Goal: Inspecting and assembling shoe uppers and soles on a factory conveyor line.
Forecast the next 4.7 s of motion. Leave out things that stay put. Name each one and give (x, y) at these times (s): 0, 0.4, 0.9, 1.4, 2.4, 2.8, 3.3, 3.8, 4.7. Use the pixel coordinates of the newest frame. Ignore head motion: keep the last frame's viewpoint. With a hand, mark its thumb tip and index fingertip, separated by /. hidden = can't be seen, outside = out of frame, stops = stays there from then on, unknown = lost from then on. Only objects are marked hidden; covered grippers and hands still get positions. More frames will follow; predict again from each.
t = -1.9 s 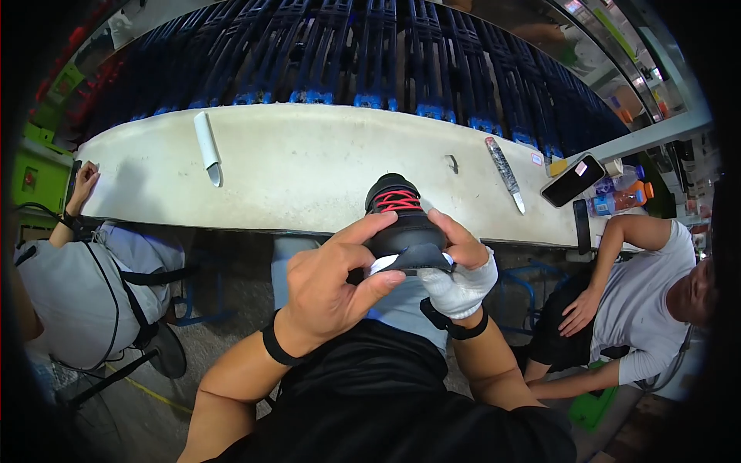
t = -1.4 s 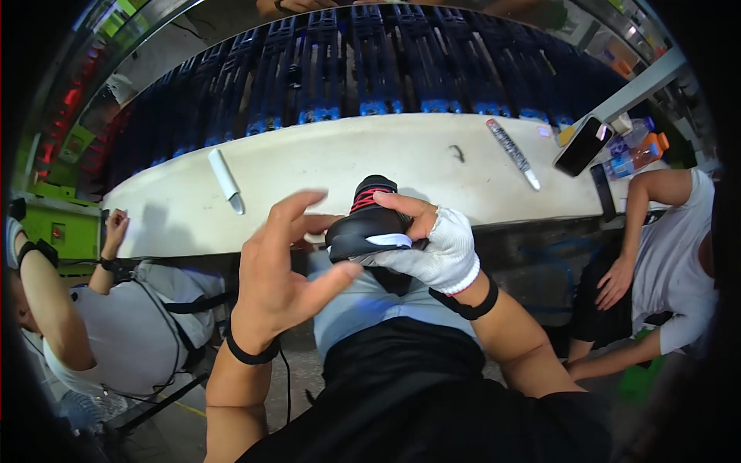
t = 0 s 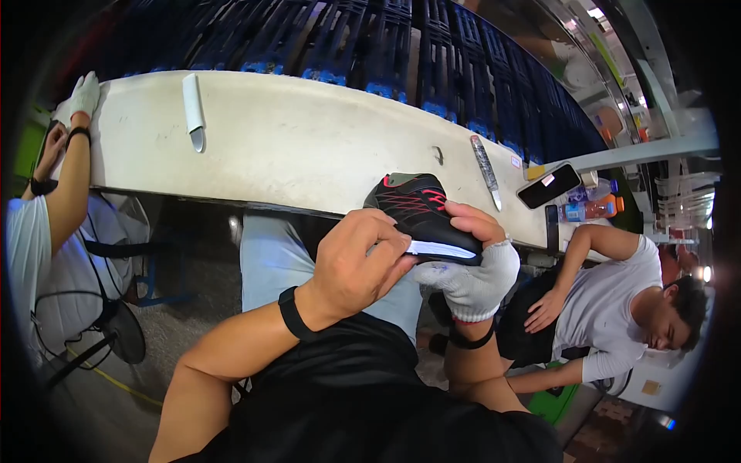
black sneaker with red laces and white sole: (420, 220) (411, 226) (415, 221) (369, 170) (459, 194) (367, 208) (334, 210) (680, 119) hidden
left hand: (409, 256)/(406, 238) (399, 273)/(393, 253) (353, 229)/(362, 204) (361, 204)/(362, 142) (426, 212)/(435, 161) (335, 280)/(386, 177) (331, 253)/(311, 193) (350, 155)/(339, 159) (343, 174)/(326, 181)
right hand: (406, 272)/(455, 217) (401, 283)/(441, 230) (447, 275)/(473, 236) (345, 222)/(381, 100) (486, 158)/(460, 112) (377, 242)/(405, 194) (356, 230)/(388, 187) (685, 194)/(712, 231) (568, 208)/(576, 205)

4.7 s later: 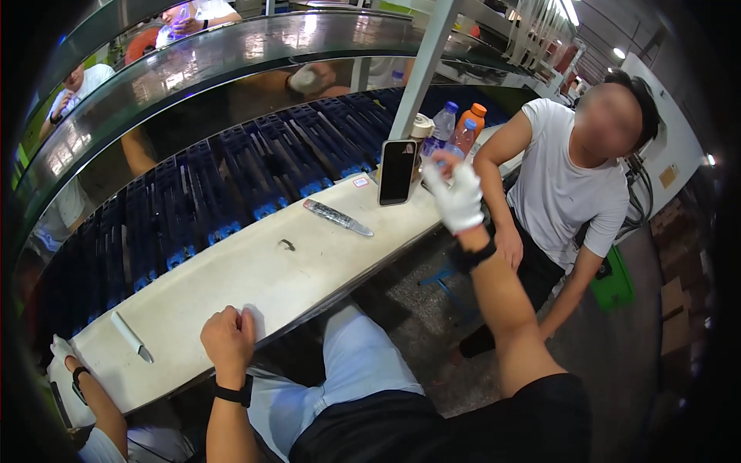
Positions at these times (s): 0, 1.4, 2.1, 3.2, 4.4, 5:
clear water bottle with purple label: (439, 131) (458, 120) (306, 325) (259, 354) (283, 347) (288, 345)
left hand: (245, 311)/(237, 325) (240, 310)/(233, 326) (279, 341)/(312, 312) (233, 365)/(274, 350) (297, 374)/(298, 352) (307, 369)/(299, 352)
right hand: (427, 171)/(434, 160) (474, 87)/(481, 86) (300, 223)/(287, 216) (286, 279)/(288, 272) stops

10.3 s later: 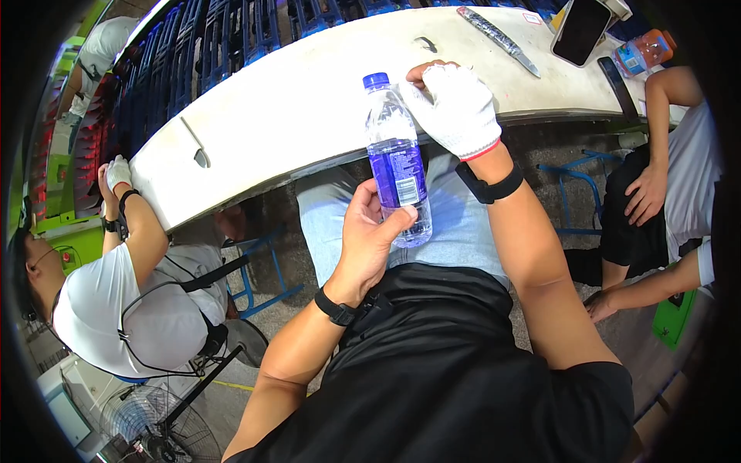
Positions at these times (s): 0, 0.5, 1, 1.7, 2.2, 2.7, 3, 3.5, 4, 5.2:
clear water bottle with purple label: (397, 164) (397, 164) (398, 164) (400, 164) (397, 164) (432, 160) (581, 162) (523, 151) (510, 123) (523, 123)
right hand: (407, 90)/(416, 83) (408, 89)/(417, 82) (407, 89)/(416, 81) (409, 89)/(418, 82) (407, 90)/(416, 82) (442, 105)/(434, 98) (619, 126)/(612, 121) (506, 31)/(505, 45) outside outside/(514, 26)

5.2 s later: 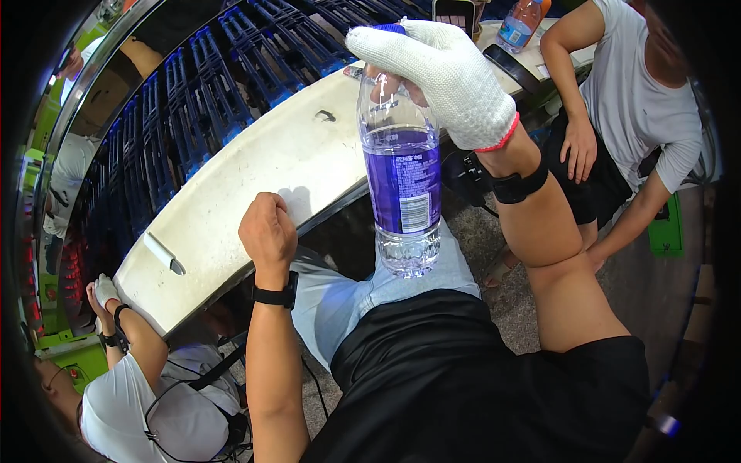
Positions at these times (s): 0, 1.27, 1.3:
clear water bottle with purple label: (401, 162) (454, 121) (469, 113)
right hand: (352, 50)/(372, 81) (436, 59)/(461, 60) (463, 53)/(485, 59)

